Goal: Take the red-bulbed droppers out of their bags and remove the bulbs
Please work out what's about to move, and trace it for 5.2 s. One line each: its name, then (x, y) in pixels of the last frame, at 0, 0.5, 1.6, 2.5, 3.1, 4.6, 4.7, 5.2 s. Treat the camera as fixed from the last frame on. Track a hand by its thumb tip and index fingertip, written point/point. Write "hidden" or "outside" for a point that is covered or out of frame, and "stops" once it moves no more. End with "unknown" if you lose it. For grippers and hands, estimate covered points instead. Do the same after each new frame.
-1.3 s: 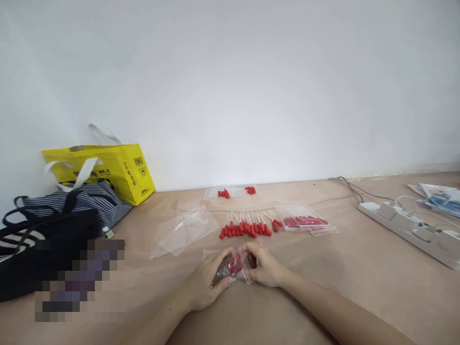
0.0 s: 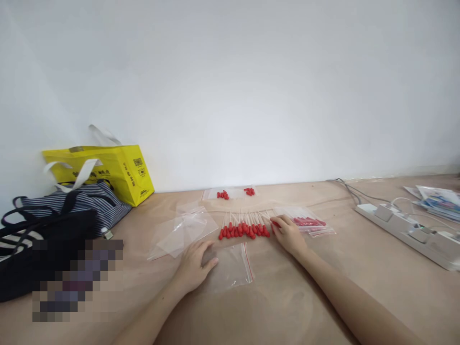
clear zip bag: (226, 267) (209, 253) (176, 237) (177, 234) stops
clear zip bag: (310, 225) (310, 225) (308, 224) (233, 282) (227, 275) (230, 278) (230, 278) (230, 282)
left hand: (214, 258)/(215, 244) (199, 243)/(197, 248) (188, 248)/(188, 233) (197, 226)/(198, 215) (232, 277)/(235, 253) (238, 263)/(246, 266) (239, 264)/(248, 267) (242, 266)/(243, 273)
right hand: (275, 225)/(268, 222) (278, 233)/(269, 218) (309, 228)/(305, 228) (258, 288)/(253, 291) (249, 276)/(253, 274) (250, 268)/(246, 275) (252, 267)/(247, 274) (244, 282)/(238, 276)

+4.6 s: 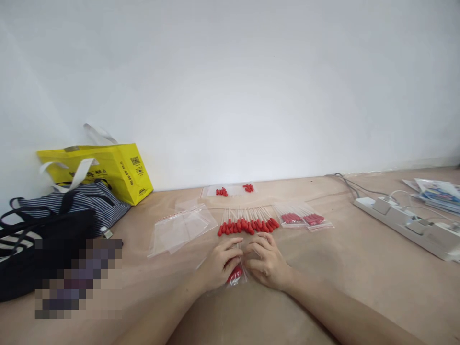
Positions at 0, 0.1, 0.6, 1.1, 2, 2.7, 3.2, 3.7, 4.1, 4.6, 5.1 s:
clear zip bag: (228, 273) (228, 273) (228, 277) (225, 284) (228, 273) stops
bunch of red-bulbed droppers: hidden hidden hidden hidden (234, 274) (232, 271) (233, 270) (239, 271) (248, 256) (279, 232) (257, 216)
left hand: (237, 259)/(245, 261) (238, 259)/(247, 262) (240, 262)/(242, 268) (237, 256)/(241, 266) (230, 288)/(237, 255) (230, 284)/(233, 251) (231, 284)/(234, 252) (231, 287)/(234, 253) (229, 285)/(235, 254) stops
right hand: (249, 263)/(245, 270) (250, 262)/(246, 269) (243, 277)/(237, 271) unknown

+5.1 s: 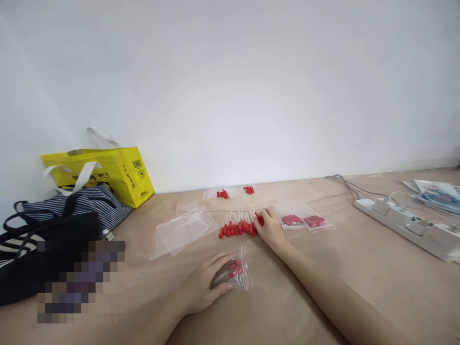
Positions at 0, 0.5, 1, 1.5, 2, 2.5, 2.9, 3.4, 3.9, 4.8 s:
clear zip bag: (231, 273) (230, 273) (230, 273) (227, 273) (228, 272) (226, 266) (219, 270) stops
bunch of red-bulbed droppers: (232, 269) (232, 269) (232, 269) (233, 268) (241, 268) (260, 232) (227, 255) (220, 238) (216, 228) (217, 228)
left hand: (230, 285)/(236, 257) (230, 285)/(236, 258) (228, 282)/(233, 257) (228, 283)/(233, 259) (228, 284)/(232, 259) (225, 262)/(228, 254) (231, 243)/(234, 249) unknown
right hand: (258, 218)/(256, 220) (256, 224)/(258, 222) (247, 268)/(247, 270) (239, 281)/(228, 266) (246, 275)/(242, 271) (266, 239)/(266, 238) (244, 281)/(230, 272) (252, 266)/(243, 264) (255, 265)/(245, 263) (240, 265)/(247, 266)

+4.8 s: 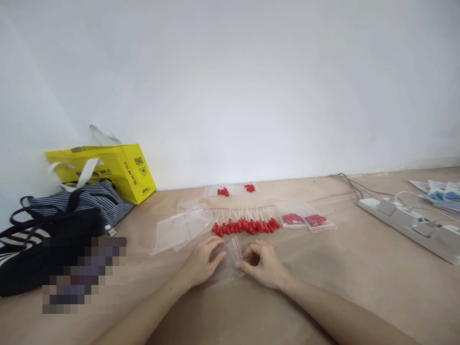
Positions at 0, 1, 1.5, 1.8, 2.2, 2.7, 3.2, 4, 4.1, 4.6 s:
clear zip bag: (220, 265) (213, 270) (199, 249) (181, 237) (171, 242) stops
clear zip bag: (291, 216) (291, 216) (291, 216) (289, 216) (287, 207) (226, 274) (228, 272) (228, 277) stops
left hand: (224, 252)/(227, 244) (222, 260)/(223, 249) (189, 234)/(188, 244) (160, 231)/(153, 229) (197, 247)/(196, 239) (207, 256)/(215, 251) (242, 279)/(246, 253) (241, 260)/(248, 262) stops
right hand: (239, 263)/(246, 264) (234, 300)/(217, 282) (251, 251)/(246, 244) (296, 228)/(288, 221) (300, 207)/(301, 209) (253, 271)/(244, 273) (253, 265)/(253, 263) (252, 266)/(249, 271) (252, 266)/(249, 270) (252, 268)/(253, 274)

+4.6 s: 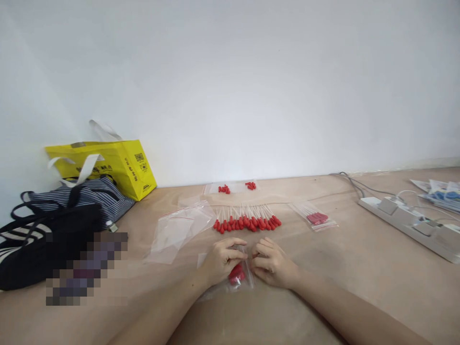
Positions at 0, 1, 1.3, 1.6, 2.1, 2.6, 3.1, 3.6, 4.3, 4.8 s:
clear zip bag: (230, 273) (228, 283) (228, 278) (230, 275) (234, 270) stops
bunch of red-bulbed droppers: hidden hidden hidden hidden (242, 269) (239, 268) (240, 270) (242, 270) (245, 268) (254, 262)
left hand: (239, 256)/(248, 261) (244, 261)/(240, 268) (242, 259)/(239, 267) (235, 262)/(238, 238) (231, 282)/(236, 250) stops
right hand: (253, 264)/(254, 270) (246, 270)/(255, 278) (252, 270)/(258, 278) (260, 265)/(251, 264) (256, 277)/(250, 271) (246, 278)/(245, 262) (246, 281)/(244, 265) (244, 262)/(242, 265) (252, 280)/(252, 269) (257, 274)/(254, 266)

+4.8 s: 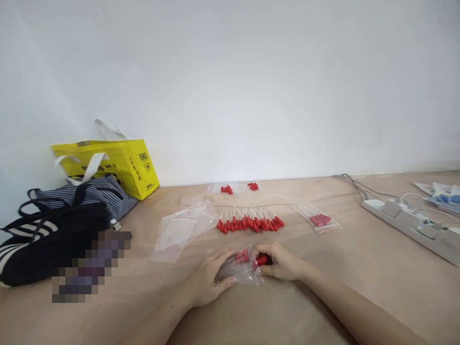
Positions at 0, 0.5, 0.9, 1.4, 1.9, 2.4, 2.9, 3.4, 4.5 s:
clear zip bag: (237, 268) (234, 264) (232, 261) (232, 261) (234, 262) (234, 264) (230, 255) (224, 261) (224, 265)
bunch of red-bulbed droppers: (258, 262) (290, 215) (274, 214) (276, 219) stops
bunch of red-bulbed droppers: (239, 258) (233, 252) (233, 252) (233, 252) (239, 253) (247, 262) (270, 240) (241, 250) (221, 225)
right hand: (260, 274)/(257, 266) (288, 220)/(290, 217) (273, 215)/(269, 215) (272, 215)/(272, 215) (247, 261)/(244, 257) (251, 270)/(250, 265) (280, 249)/(273, 244) (254, 269)/(239, 264) (256, 260)/(249, 258)

